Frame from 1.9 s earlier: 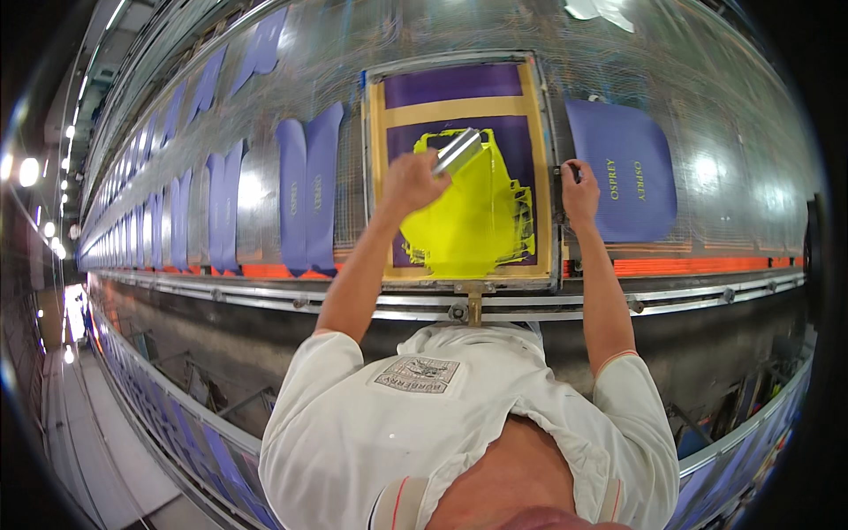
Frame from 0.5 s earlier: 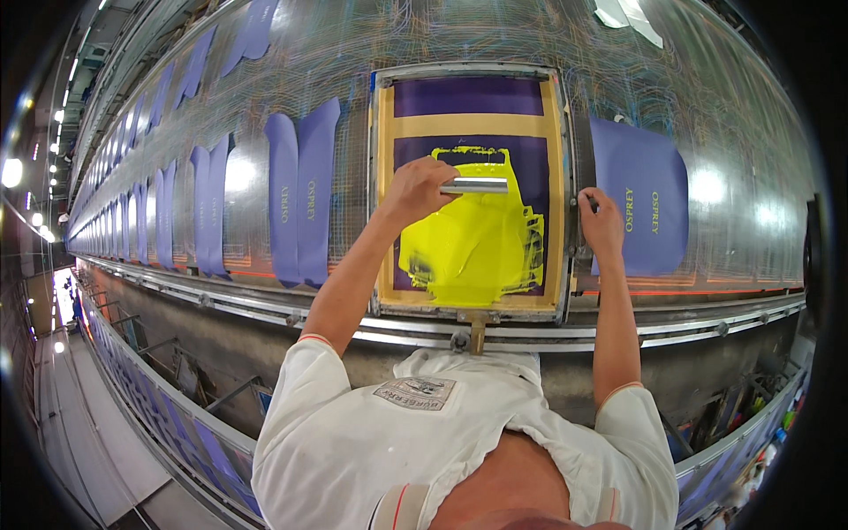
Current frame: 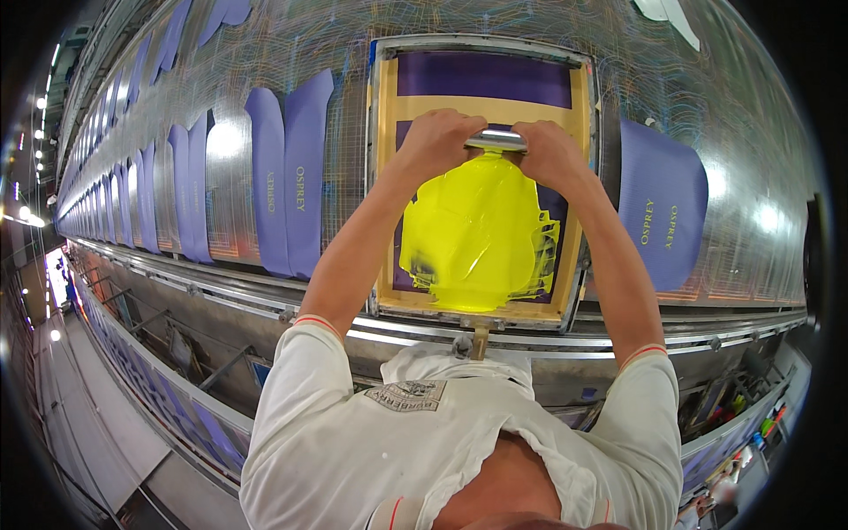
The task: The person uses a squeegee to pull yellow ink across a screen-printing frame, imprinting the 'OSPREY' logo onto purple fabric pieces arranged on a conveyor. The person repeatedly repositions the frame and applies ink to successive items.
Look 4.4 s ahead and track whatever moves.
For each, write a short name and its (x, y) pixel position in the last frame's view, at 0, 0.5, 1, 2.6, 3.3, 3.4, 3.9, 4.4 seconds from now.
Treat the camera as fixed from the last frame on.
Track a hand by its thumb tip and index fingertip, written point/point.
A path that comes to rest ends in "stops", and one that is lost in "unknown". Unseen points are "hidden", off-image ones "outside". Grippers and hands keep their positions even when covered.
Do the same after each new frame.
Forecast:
metal-handled squeegee: (493, 140) (484, 262) (496, 130) (501, 132) (489, 254) (487, 257) (296, 236) (286, 237)
screen-printing frame: (481, 179) (481, 179) (481, 179) (481, 179) (484, 179) (491, 179) (308, 168) (313, 171)
left hand: (477, 148)/(477, 133) (471, 261)/(471, 248) (478, 142)/(475, 127) (487, 145)/(479, 133) (469, 259)/(473, 246) (467, 260)/(472, 247) (296, 242)/(289, 233) (281, 245)/(276, 232)
right hand: (513, 156)/(517, 144) (509, 268)/(507, 260) (519, 144)/(523, 132) (520, 149)/(525, 139) (610, 183)/(615, 188) (614, 183)/(618, 190) (407, 168)/(418, 174) (392, 170)/(401, 177)

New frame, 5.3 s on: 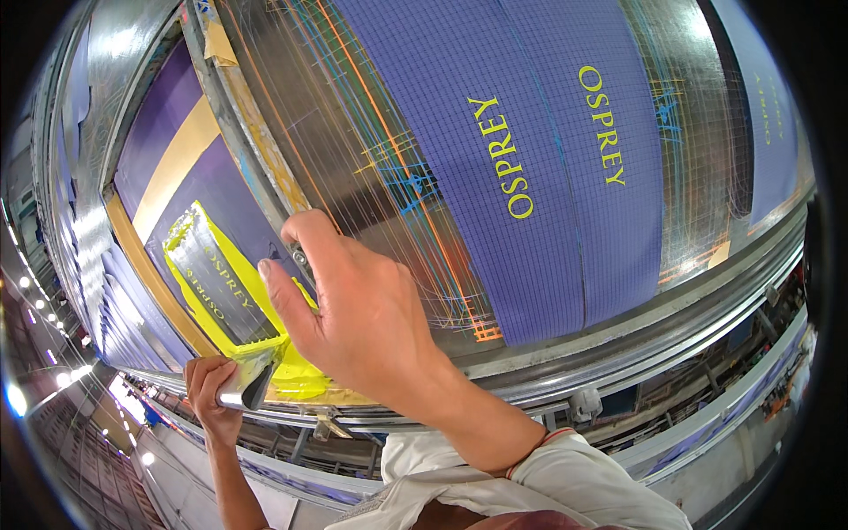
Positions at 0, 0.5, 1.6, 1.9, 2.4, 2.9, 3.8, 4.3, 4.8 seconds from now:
metal-handled squeegee: (248, 380) (245, 380) (282, 358) (303, 384) (197, 257) (201, 238) (196, 218) (282, 346) (237, 352)
screen-printing frame: (209, 225) (213, 218) (240, 242) (255, 226) (235, 250) (235, 250) (235, 250) (235, 250) (201, 268)
left hand: (245, 382)/(231, 367) (247, 382)/(231, 367) (271, 371)/(260, 361) (296, 385)/(282, 380) (198, 269)/(181, 269) (205, 256)/(192, 258) (202, 238)/(185, 238) (278, 354)/(262, 343) (232, 355)/(221, 351)
right hand: (277, 269)/(309, 249) (275, 275)/(297, 239) (327, 194)/(359, 181) (349, 169)/(382, 155) (226, 239)/(247, 192) (227, 239)/(221, 227) (218, 218)/(212, 203) (295, 274)/(294, 223) (247, 225)/(277, 217)

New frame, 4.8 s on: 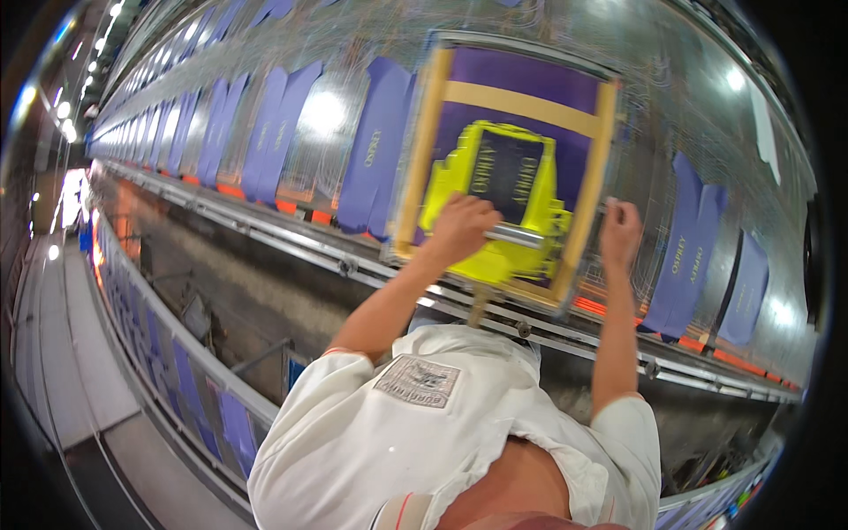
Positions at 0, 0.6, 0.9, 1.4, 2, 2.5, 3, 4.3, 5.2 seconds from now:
metal-handled squeegee: (507, 235) (374, 224) (396, 157) (409, 126) (412, 116) (406, 140) (382, 204) (281, 129) (281, 142)
screen-printing frame: (507, 170) (403, 144) (401, 147) (397, 144) (397, 144) (397, 144) (410, 150) (290, 132) (290, 132)
left hand: (482, 232)/(490, 223) (367, 228)/(361, 216) (386, 166)/(378, 156) (397, 134)/(393, 125) (400, 125)/(395, 115) (392, 144)/(389, 137) (366, 202)/(372, 193) (276, 138)/(270, 131) (276, 147)/(271, 141)
right hand: (613, 199)/(614, 207) (499, 158)/(505, 168) (490, 152)/(501, 157) (424, 139)/(427, 133) (426, 127)/(429, 122) (420, 152)/(422, 147) (506, 159)/(523, 167) (308, 113)/(322, 113) (289, 147)/(289, 143)

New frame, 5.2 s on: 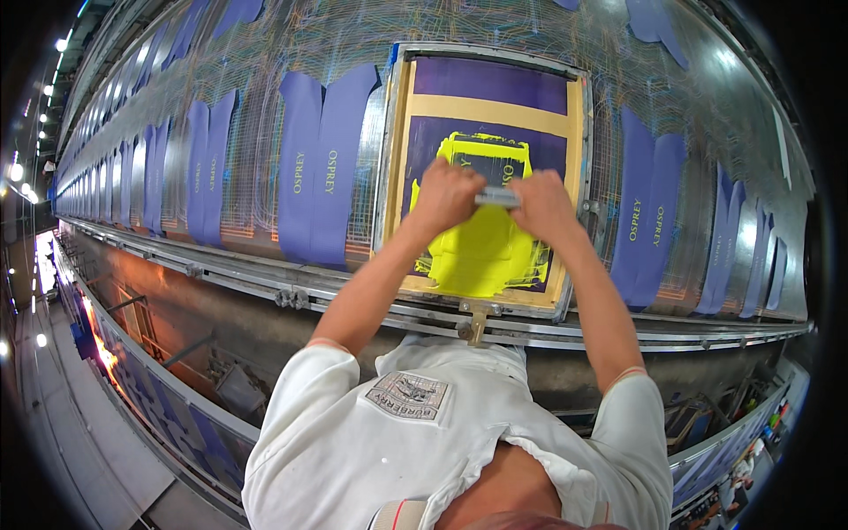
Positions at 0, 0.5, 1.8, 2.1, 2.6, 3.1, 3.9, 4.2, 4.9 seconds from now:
metal-handled squeegee: (493, 197) (501, 142) (372, 225) (335, 253) (331, 205) (340, 135) (347, 122) (338, 166) (321, 222)
screen-printing frame: (482, 179) (482, 179) (379, 156) (351, 163) (353, 168) (345, 165) (345, 165) (345, 165) (356, 164)
left hand: (476, 202)/(473, 193) (485, 155)/(480, 142) (356, 232)/(353, 221) (320, 259)/(319, 248) (317, 215)/(313, 204) (333, 147)/(325, 138) (338, 136)/(331, 124) (326, 176)/(322, 167) (306, 228)/(303, 214)
right hand: (512, 206)/(515, 201) (516, 157)/(518, 149) (486, 151)/(497, 164) (449, 158)/(460, 170) (444, 169)/(456, 178) (353, 146)/(357, 136) (356, 133)/(359, 124) (349, 178)/(351, 165) (448, 149)/(460, 165)

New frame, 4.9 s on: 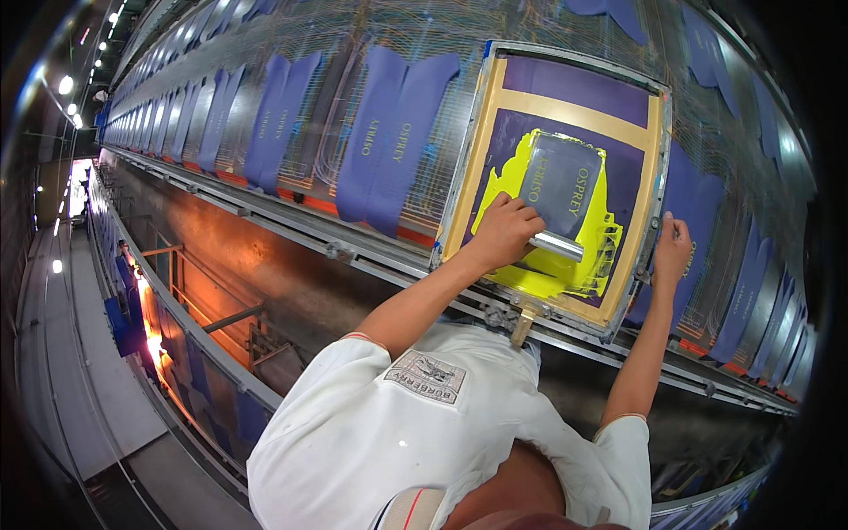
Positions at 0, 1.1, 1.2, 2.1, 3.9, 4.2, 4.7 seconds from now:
metal-handled squeegee: (549, 242) (405, 123) (408, 106) (416, 104) (266, 179) (273, 161) (290, 99)
screen-printing frame: (558, 185) (400, 134) (400, 134) (400, 134) (301, 122) (308, 123) (301, 123)
left hand: (522, 242)/(531, 228) (391, 133)/(387, 121) (397, 119)/(394, 106) (405, 116)/(403, 103) (262, 181)/(259, 175) (269, 167)/(265, 159) (285, 105)/(280, 101)
right hand: (660, 212)/(657, 225) (441, 115)/(458, 110) (420, 112)/(435, 103) (427, 118)/(434, 109) (347, 116)/(358, 124) (351, 120)/(363, 125) (297, 106)/(301, 99)

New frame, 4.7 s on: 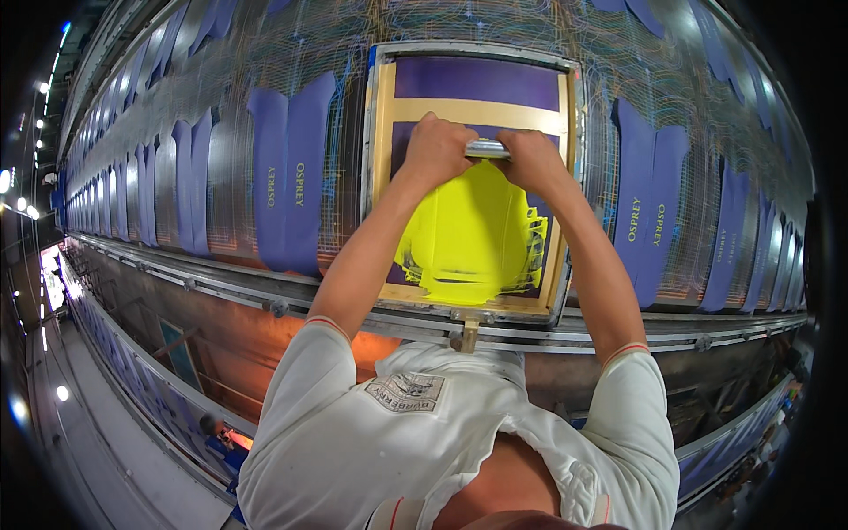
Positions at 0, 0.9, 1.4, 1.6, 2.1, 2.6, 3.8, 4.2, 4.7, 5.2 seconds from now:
metal-handled squeegee: (482, 148) (484, 140) (479, 255) (476, 257) (342, 235) (291, 253) (294, 179) (299, 135) (295, 232) (267, 239)
screen-printing frame: (473, 179) (473, 179) (473, 179) (475, 173) (360, 162) (314, 166) (304, 173) (304, 173) (304, 173) (313, 165)
left hand: (476, 157)/(467, 151) (474, 151)/(467, 143) (453, 257)/(461, 249) (451, 258)/(460, 248) (331, 238)/(333, 231) (287, 259)/(280, 252) (288, 184)/(281, 180) (293, 148)/(287, 142) (283, 234)/(282, 227) (258, 241)/(261, 229)
right hand: (498, 162)/(504, 151) (497, 153)/(501, 141) (497, 252)/(508, 230) (591, 189)/(597, 194) (465, 171)/(470, 175) (392, 164)/(403, 169) (309, 182)/(307, 176) (310, 144)/(314, 135) (294, 235)/(300, 208) (376, 176)/(383, 177)

